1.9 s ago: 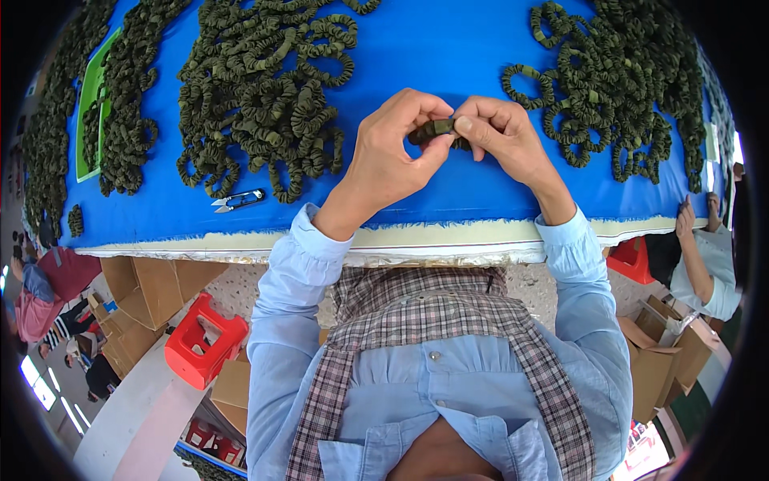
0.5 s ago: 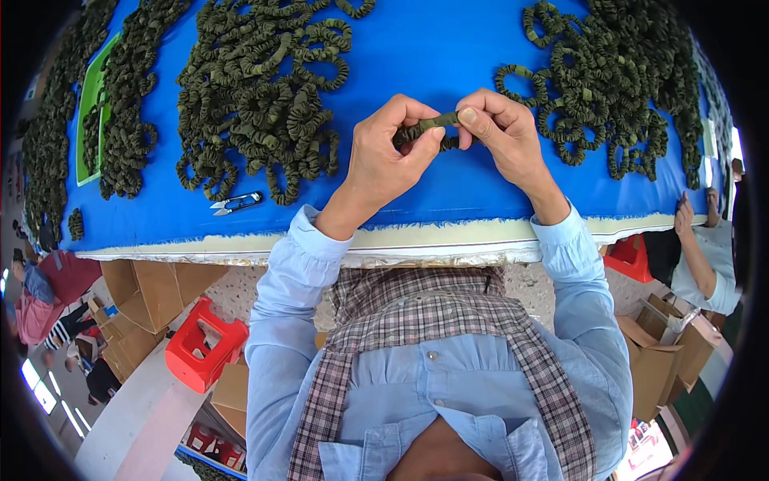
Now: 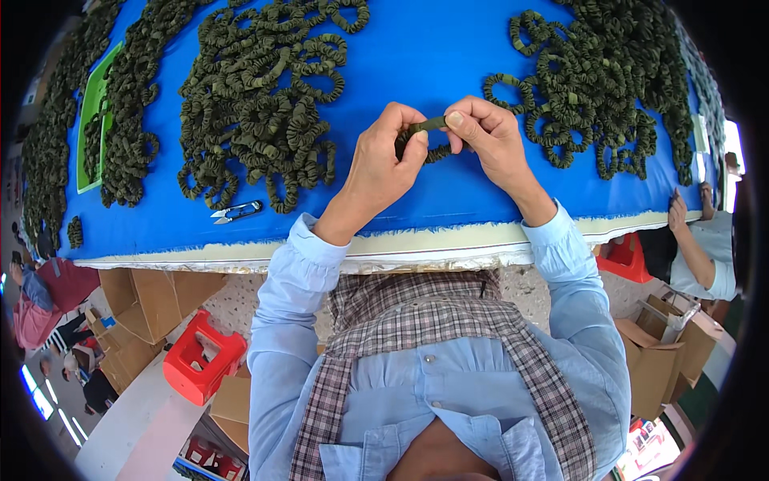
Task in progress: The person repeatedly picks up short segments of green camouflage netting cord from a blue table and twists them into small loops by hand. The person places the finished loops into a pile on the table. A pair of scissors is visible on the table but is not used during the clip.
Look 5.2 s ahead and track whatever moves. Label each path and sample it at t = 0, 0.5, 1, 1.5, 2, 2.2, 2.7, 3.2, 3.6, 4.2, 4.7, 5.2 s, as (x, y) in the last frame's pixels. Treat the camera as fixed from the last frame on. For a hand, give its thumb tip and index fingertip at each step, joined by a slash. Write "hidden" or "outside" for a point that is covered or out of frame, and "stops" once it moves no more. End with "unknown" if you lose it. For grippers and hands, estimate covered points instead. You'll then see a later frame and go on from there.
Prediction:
green ruched cord loop: (424, 141) (423, 146) (408, 136) hidden hidden hidden hidden hidden hidden hidden hidden hidden
green ruched cord loop: (323, 51) (323, 51) (323, 51) (323, 51) (341, 52) (379, 101) (406, 117) (405, 113) (404, 115) (412, 130) (424, 132) (408, 154)
left hand: (422, 134)/(419, 126) (418, 121)/(422, 109) (395, 102)/(394, 106) (413, 111)/(416, 107) (366, 96)/(381, 84) (365, 92)/(374, 79) (385, 101)/(397, 94) (377, 97)/(390, 91) (376, 101)/(387, 89) (415, 114)/(411, 104) (414, 114)/(411, 115) (372, 163)/(378, 155)
right hand: (454, 118)/(443, 125) (441, 129)/(438, 134) (430, 142)/(435, 147) (511, 52)/(531, 33) (375, 56)/(370, 42) (416, 114)/(407, 100) (430, 112)/(421, 114) (437, 109)/(422, 97) (437, 114)/(425, 94) (431, 116)/(421, 97) (437, 111)/(425, 120) (445, 106)/(431, 126)

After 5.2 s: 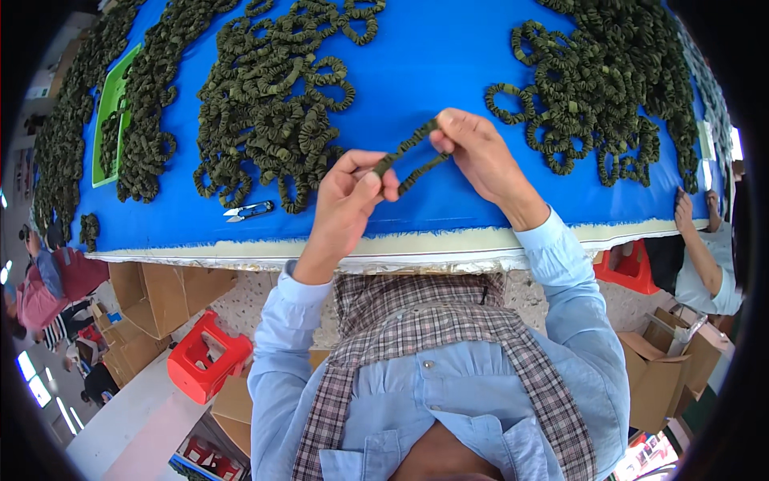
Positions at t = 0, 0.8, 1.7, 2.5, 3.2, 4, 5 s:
green ruched cord loop: (411, 159) (404, 183) (401, 153) (414, 125) (415, 130) (427, 133) (421, 134)
left hand: (378, 166)/(384, 160) (387, 163)/(397, 158) (374, 136)/(377, 132) (386, 102)/(398, 100) (379, 112)/(379, 116) (399, 125)/(397, 112) (400, 121)/(398, 139)
right hand: (446, 113)/(434, 132) (407, 156)/(412, 152) outside (444, 124)/(446, 117) (464, 104)/(453, 89) (418, 142)/(419, 119) (425, 126)/(423, 114)

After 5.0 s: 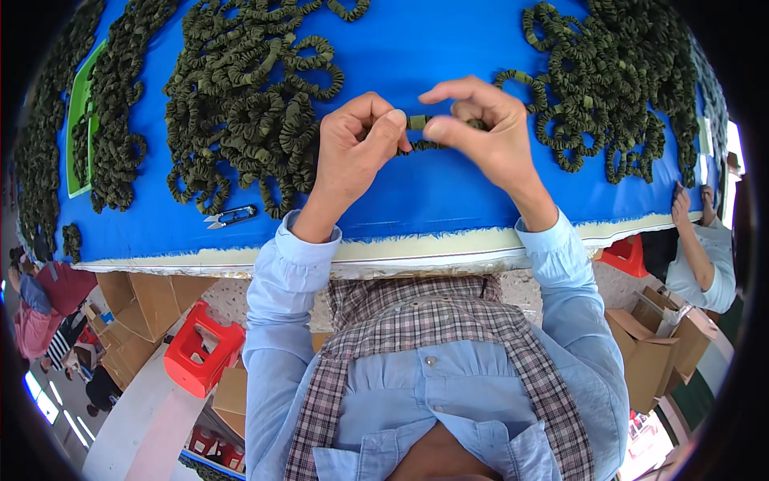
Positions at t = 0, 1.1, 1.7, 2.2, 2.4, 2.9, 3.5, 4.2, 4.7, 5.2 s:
green ruched cord loop: (427, 132) (435, 137) (438, 140) (428, 140) (436, 142) (433, 142) (437, 144) (426, 137) (545, 68) hidden
left hand: (400, 114)/(397, 135) (398, 121)/(396, 140) (417, 123)/(414, 138) (401, 113)/(408, 126) (409, 119)/(410, 131) (399, 120)/(396, 129) (404, 123)/(402, 138) (391, 109)/(400, 121) (409, 109)/(411, 97) (369, 89)/(387, 99)
right hand: (431, 122)/(428, 107) (422, 141)/(418, 115) (430, 142)/(428, 122) (439, 127)/(431, 91) (415, 148)/(410, 122) (428, 146)/(426, 125) (430, 145)/(425, 128) (426, 135)/(422, 111) (556, 60)/(561, 43) (351, 59)/(341, 52)

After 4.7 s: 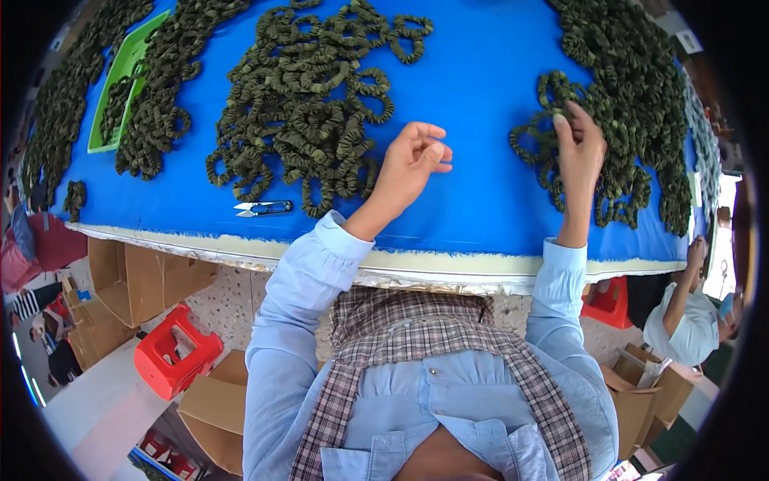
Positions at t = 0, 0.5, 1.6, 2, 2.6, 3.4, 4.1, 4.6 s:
green ruched cord loop: (369, 83) (377, 89) (454, 143) (451, 138) (454, 162) (451, 170) (444, 162) (459, 160)
left hand: (442, 145)/(442, 136) (412, 123)/(424, 134) (430, 137)/(433, 126) (427, 134)/(428, 119) (443, 147)/(447, 135) (451, 157)/(450, 168) (458, 164)/(454, 152) (443, 159)/(443, 151)
right hand: (560, 118)/(565, 105) (399, 96)/(392, 88) (482, 134)/(467, 137) (475, 151)/(476, 128) (456, 169)/(459, 156) (474, 155)/(472, 159) (459, 153)/(458, 157) (490, 143)/(486, 152)

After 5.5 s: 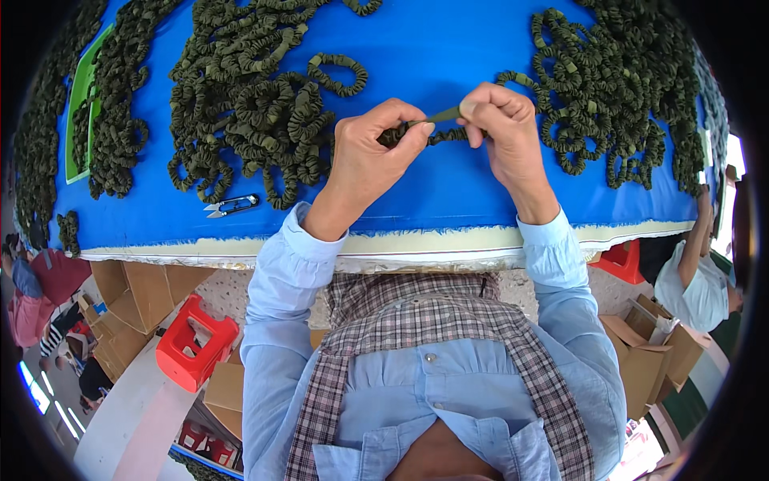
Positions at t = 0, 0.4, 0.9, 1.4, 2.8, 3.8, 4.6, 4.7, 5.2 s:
left hand: (427, 129)/(422, 123) (415, 124)/(424, 109) (439, 132)/(440, 116) (419, 124)/(424, 111) (424, 122)/(424, 109) (422, 125)/(419, 114) (431, 124)/(429, 103) (441, 133)/(433, 115) (425, 127)/(415, 125)
right hand: (467, 106)/(462, 115) (457, 121)/(458, 136) (459, 112)/(456, 127) (474, 103)/(468, 117) (437, 131)/(440, 144) (444, 119)/(447, 129) (449, 109)/(450, 126) (446, 113)/(447, 130) (476, 98)/(472, 111)

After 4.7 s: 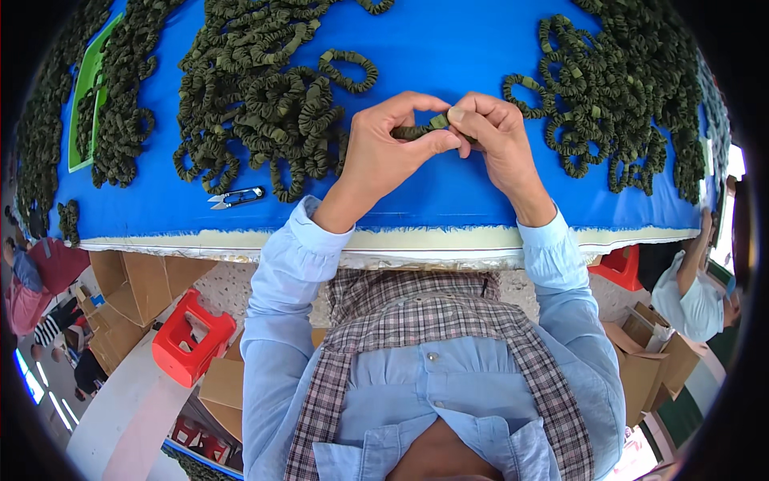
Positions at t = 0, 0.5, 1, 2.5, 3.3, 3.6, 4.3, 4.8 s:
green ruched cord loop: (433, 130) (448, 124) (441, 119) (428, 138) (440, 130) (442, 130) (446, 126) (443, 132)
left hand: (450, 132)/(442, 114) (434, 125)/(425, 123) (437, 129)/(441, 100) (447, 128)/(440, 114) (439, 120)/(436, 101) (420, 119)/(426, 97) (436, 125)/(433, 113) (433, 131)/(440, 111)
right hand: (455, 112)/(455, 129) (485, 99)/(480, 112) (463, 108)/(454, 120) (448, 117)/(443, 131) (458, 110)/(450, 125) (475, 105)/(470, 121) (480, 109)/(473, 121) (464, 115)/(463, 128)

